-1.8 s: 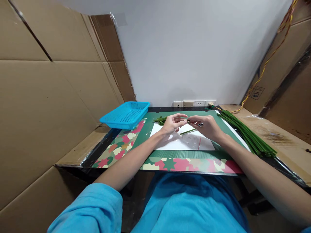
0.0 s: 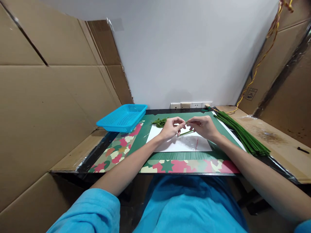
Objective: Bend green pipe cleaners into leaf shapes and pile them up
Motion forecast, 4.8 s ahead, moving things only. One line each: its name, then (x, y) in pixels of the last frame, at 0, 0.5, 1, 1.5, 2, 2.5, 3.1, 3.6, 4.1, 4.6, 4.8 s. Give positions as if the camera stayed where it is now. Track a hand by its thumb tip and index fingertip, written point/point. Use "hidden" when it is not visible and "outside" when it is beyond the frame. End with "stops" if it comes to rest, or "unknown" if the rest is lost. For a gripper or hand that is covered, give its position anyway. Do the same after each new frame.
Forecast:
right hand: (187, 123)/(187, 126) (187, 122)/(187, 126) (187, 122)/(187, 127) (186, 124)/(186, 127) (187, 127)/(185, 126) (187, 127)/(186, 126) (184, 126)/(186, 130) (184, 123)/(191, 127) (187, 121)/(184, 119) stops

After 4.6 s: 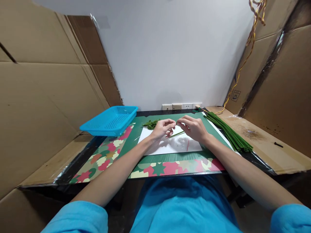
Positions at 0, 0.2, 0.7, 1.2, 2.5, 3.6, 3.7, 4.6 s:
left hand: (178, 124)/(175, 125) (178, 123)/(175, 125) (179, 126)/(175, 126) (175, 128)/(176, 129) (176, 127)/(176, 132) (174, 128)/(174, 132) (176, 126)/(175, 131) (177, 126)/(176, 133)

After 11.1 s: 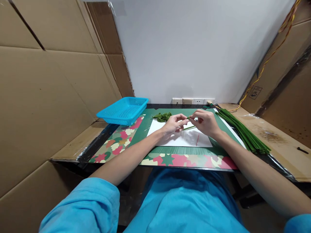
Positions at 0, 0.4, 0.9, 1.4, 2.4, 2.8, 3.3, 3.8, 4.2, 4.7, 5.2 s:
left hand: (192, 120)/(188, 121) (191, 120)/(187, 120) (190, 119)/(187, 119) (190, 120)/(188, 120) (187, 121)/(188, 124) (186, 116)/(186, 119) (190, 117)/(187, 119) (188, 118)/(186, 119) stops
right hand: (189, 117)/(191, 122) (188, 117)/(191, 122) (191, 116)/(189, 113) (187, 119)/(186, 120) (186, 122)/(186, 123) (187, 118)/(187, 117) (189, 119)/(185, 118) (189, 120)/(186, 117) (190, 121)/(186, 120) (189, 120)/(186, 119) (188, 117)/(188, 118)

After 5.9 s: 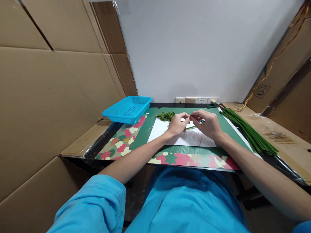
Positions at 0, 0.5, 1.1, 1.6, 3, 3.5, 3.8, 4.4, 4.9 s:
short green pipe cleaner leaf: (190, 117) (191, 117) (191, 118) (192, 117) (181, 114) (181, 112) (179, 113) (177, 113) (176, 119)
long green pipe cleaner: hidden hidden hidden hidden hidden hidden hidden (233, 108) (234, 99)
left hand: (193, 117)/(191, 121) (193, 117)/(189, 121) (192, 119)/(188, 123) (196, 117)/(189, 122) (184, 115)/(181, 117) (178, 113)/(180, 114) (178, 114)/(180, 115) (176, 113)/(177, 115) (174, 109)/(177, 106)
right hand: (193, 118)/(190, 118) (192, 117)/(191, 118) (193, 118)/(195, 124) (194, 117)/(196, 123) (209, 108)/(208, 111) (231, 114)/(229, 113) (233, 115)/(231, 113) (231, 105)/(232, 107) (234, 90)/(228, 98)

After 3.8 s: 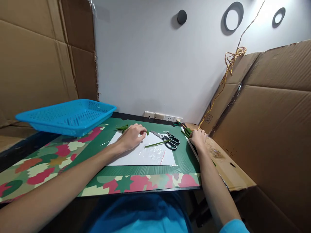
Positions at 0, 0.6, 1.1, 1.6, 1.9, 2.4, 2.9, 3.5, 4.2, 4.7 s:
short green pipe cleaner leaf: (147, 133) (145, 132) (142, 139) (142, 139) (142, 139) hidden hidden hidden hidden hidden
long green pipe cleaner: hidden (193, 132) (193, 125) (189, 125) (192, 122) (180, 124) stops
left hand: (146, 133)/(147, 135) (144, 132)/(145, 134) (142, 128)/(147, 125) (142, 127)/(147, 126) (146, 128)/(151, 126) (158, 140)/(159, 132) (155, 136)/(153, 136) (156, 135)/(155, 134) (154, 133)/(149, 140) (155, 135)/(148, 142)
right hand: (193, 138)/(192, 136) (192, 129)/(193, 131) (193, 118)/(190, 124) (191, 121)/(191, 119) (199, 119)/(200, 118) (190, 118)/(193, 122) (186, 118)/(189, 123) (187, 119)/(190, 123) (172, 125)/(172, 126) (174, 124)/(174, 124)

